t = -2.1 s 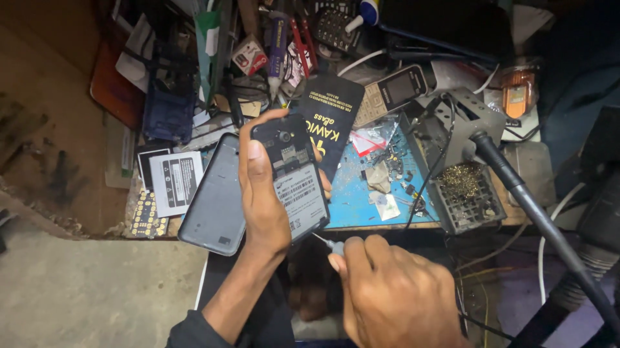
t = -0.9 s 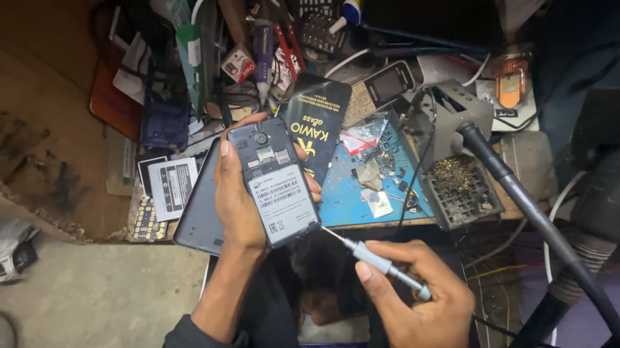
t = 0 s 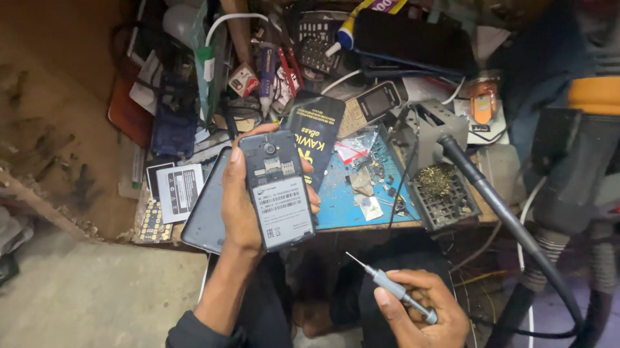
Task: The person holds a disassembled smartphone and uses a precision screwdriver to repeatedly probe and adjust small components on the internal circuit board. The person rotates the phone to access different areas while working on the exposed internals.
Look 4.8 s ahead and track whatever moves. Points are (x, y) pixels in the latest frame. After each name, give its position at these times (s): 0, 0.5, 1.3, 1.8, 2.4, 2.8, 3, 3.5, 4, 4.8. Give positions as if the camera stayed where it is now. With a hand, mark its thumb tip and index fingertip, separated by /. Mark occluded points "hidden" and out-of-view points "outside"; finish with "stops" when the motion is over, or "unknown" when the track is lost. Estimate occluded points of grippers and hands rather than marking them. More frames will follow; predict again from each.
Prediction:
opened smartphone with white label: (277, 190) (269, 239) (264, 253) (275, 260) (275, 260) (276, 265) (276, 268) (272, 270) (257, 252) (274, 255)
silver precision screwdriver: (392, 288) (391, 289) (417, 277) (409, 262) (392, 263) (388, 254) (363, 229) (342, 194) (369, 217) (390, 255)
black KAWIO screen protector: (312, 141) (312, 141) (312, 141) (312, 141) (312, 141) (312, 141) (312, 141) (293, 148) (277, 137) (277, 137)
left hand: (232, 149)/(274, 127) (222, 193)/(269, 169) (219, 212)/(261, 189) (234, 220)/(273, 199) (235, 220)/(274, 199) (231, 225)/(268, 203) (230, 233)/(265, 208) (218, 237)/(259, 206) (199, 218)/(241, 182) (222, 218)/(260, 190)
right hand: (381, 294)/(393, 278) (384, 293)/(393, 279) (406, 277)/(421, 263) (397, 263)/(411, 249) (383, 260)/(393, 247) (376, 251)/(385, 236) (356, 231)/(364, 215) (342, 203)/(341, 185) (372, 234)/(374, 212) (384, 263)/(392, 243)

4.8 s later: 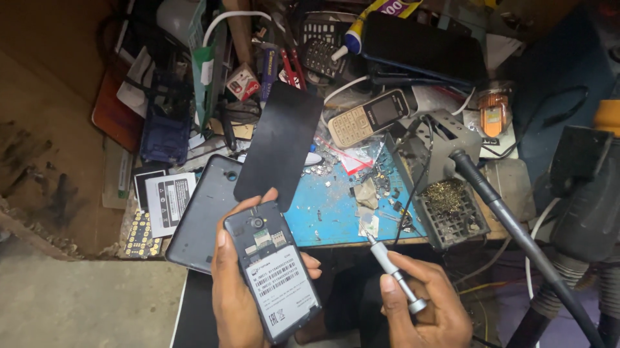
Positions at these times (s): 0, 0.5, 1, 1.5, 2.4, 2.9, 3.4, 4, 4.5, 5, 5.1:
opened smartphone with white label: (272, 272) (279, 265) (279, 266) (275, 269) (243, 298) (250, 299) (253, 298) (263, 301) stops
silver precision screwdriver: (392, 270) (391, 265) (408, 251) (409, 259) (352, 287) (375, 253) (368, 271) (395, 246) (415, 246) (416, 244) (412, 248)
crumpled beige scrap: (365, 193) (365, 193) (365, 193) (365, 193) (365, 193) (365, 193) (365, 193) (365, 193) (365, 193) (375, 183) (376, 184)
small clear plastic packet: (368, 225) (368, 225) (368, 225) (382, 218) (384, 218) (384, 218) (384, 218) (384, 218) (384, 218) (379, 222) (379, 221)
left hand: (216, 232)/(257, 200) (223, 225)/(265, 194) (223, 228)/(265, 197) (224, 231)/(266, 202) (178, 279)/(221, 236) (185, 278)/(232, 236) (188, 276)/(236, 234) (201, 274)/(247, 235) (205, 273)/(251, 237) stops
right hand: (386, 278)/(394, 257) (386, 268)/(394, 248) (401, 253)/(411, 236) (402, 268)/(412, 254) (359, 295)/(368, 283) (366, 271)/(373, 253) (378, 280)/(385, 266) (394, 255)/(405, 246) (409, 257)/(426, 260) (412, 253)/(429, 256) (406, 255)/(423, 257)

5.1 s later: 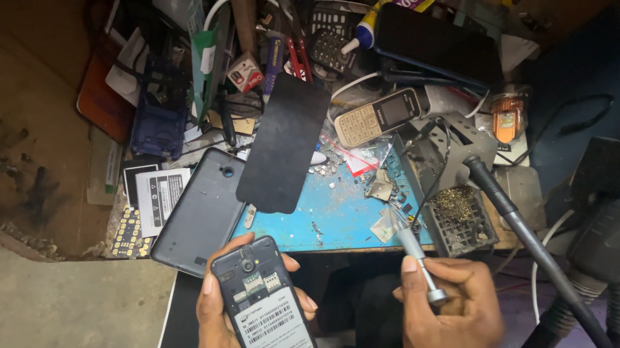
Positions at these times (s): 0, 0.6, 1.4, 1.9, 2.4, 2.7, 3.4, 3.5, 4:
opened smartphone with white label: (263, 306) (264, 308) (267, 308) (275, 308) (276, 312) (276, 313) (284, 310) (287, 313) (294, 319)
silver precision screwdriver: (416, 254) (389, 235) (382, 243) (409, 247) (384, 250) (405, 231) (391, 298) (386, 297) (375, 281)
crumpled beige scrap: (380, 186) (359, 175) (354, 183) (365, 188) (348, 188) (361, 180) stops
left hand: (201, 277)/(250, 238) (205, 278)/(253, 239) (207, 275)/(256, 239) (218, 270)/(266, 237) (221, 270)/(269, 239) (221, 272)/(269, 241) (232, 270)/(281, 231) (237, 269)/(286, 232) (251, 271)/(302, 240)
right hand: (409, 261)/(426, 264) (389, 248)/(402, 251) (387, 253)/(401, 256) (406, 255)/(422, 258) (380, 261)/(391, 262) (395, 249)/(408, 252) (412, 302)/(404, 289) (408, 303)/(399, 288) (388, 283)/(387, 276)

